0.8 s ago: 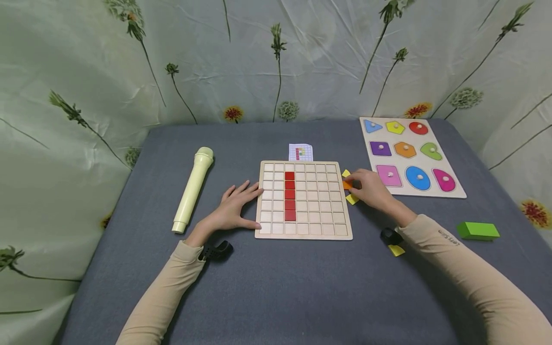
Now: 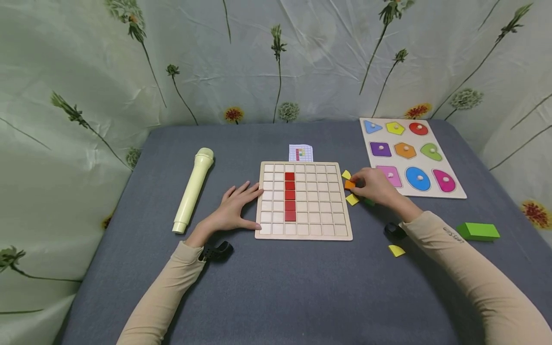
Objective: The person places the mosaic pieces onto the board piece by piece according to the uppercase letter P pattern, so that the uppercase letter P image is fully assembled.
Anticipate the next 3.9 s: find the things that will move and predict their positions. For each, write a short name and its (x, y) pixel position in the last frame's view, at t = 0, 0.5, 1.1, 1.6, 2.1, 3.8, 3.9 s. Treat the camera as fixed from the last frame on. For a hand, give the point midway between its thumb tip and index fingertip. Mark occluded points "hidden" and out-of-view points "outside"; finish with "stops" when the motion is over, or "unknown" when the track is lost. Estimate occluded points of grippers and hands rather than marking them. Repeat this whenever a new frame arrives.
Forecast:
orange square tile: (349, 185) (341, 182) (320, 177) (308, 176) (301, 176) stops
right hand: (350, 186) (341, 184) (319, 179) (307, 177) (299, 177) (353, 186) (358, 189)

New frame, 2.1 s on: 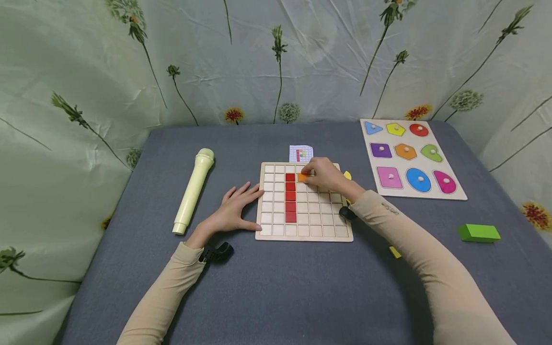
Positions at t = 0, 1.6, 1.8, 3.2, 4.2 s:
green square tile: (371, 202) (371, 202) (371, 202) (368, 201) (343, 196)
right hand: (300, 178) (354, 187) (359, 190) (367, 202) (341, 196)

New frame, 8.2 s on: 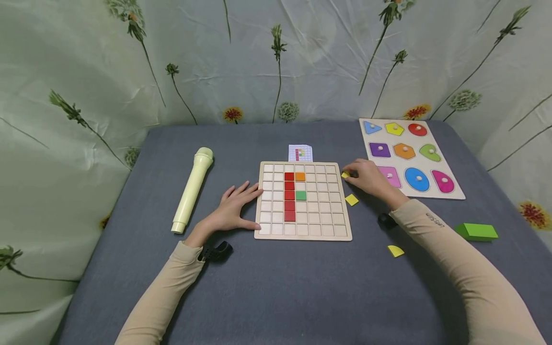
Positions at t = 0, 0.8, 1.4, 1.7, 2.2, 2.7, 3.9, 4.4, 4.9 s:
yellow quarter-circle tile: (345, 174) (346, 174) (341, 175) (333, 175) (322, 176) (314, 177) stops
right hand: (343, 174) (345, 175) (338, 174) (331, 175) (319, 176) (311, 177) (306, 177) (323, 178) (337, 187)

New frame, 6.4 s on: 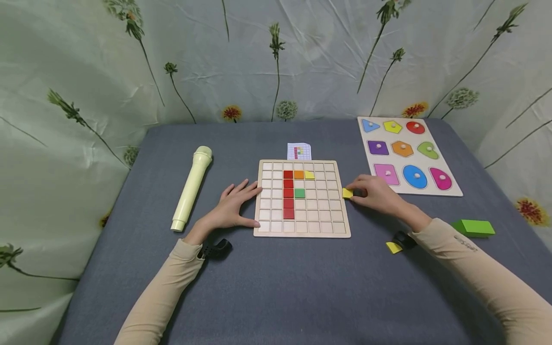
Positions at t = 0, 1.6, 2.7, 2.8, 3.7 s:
yellow square tile: (348, 194) (313, 184) stops
right hand: (347, 195) (312, 184) (323, 189) (326, 190) (365, 218)

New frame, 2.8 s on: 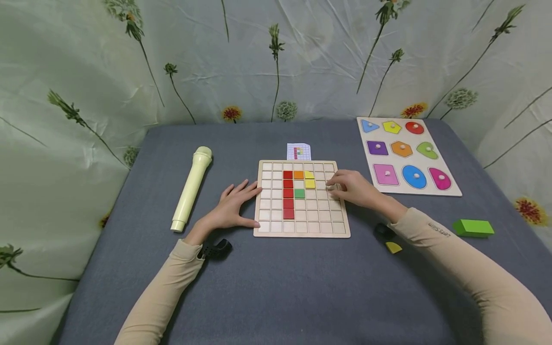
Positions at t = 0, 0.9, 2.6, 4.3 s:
yellow quarter-circle tile: (393, 247) (393, 247) (374, 215) (317, 193)
right hand: (326, 190) (365, 218) (372, 220) (315, 195)

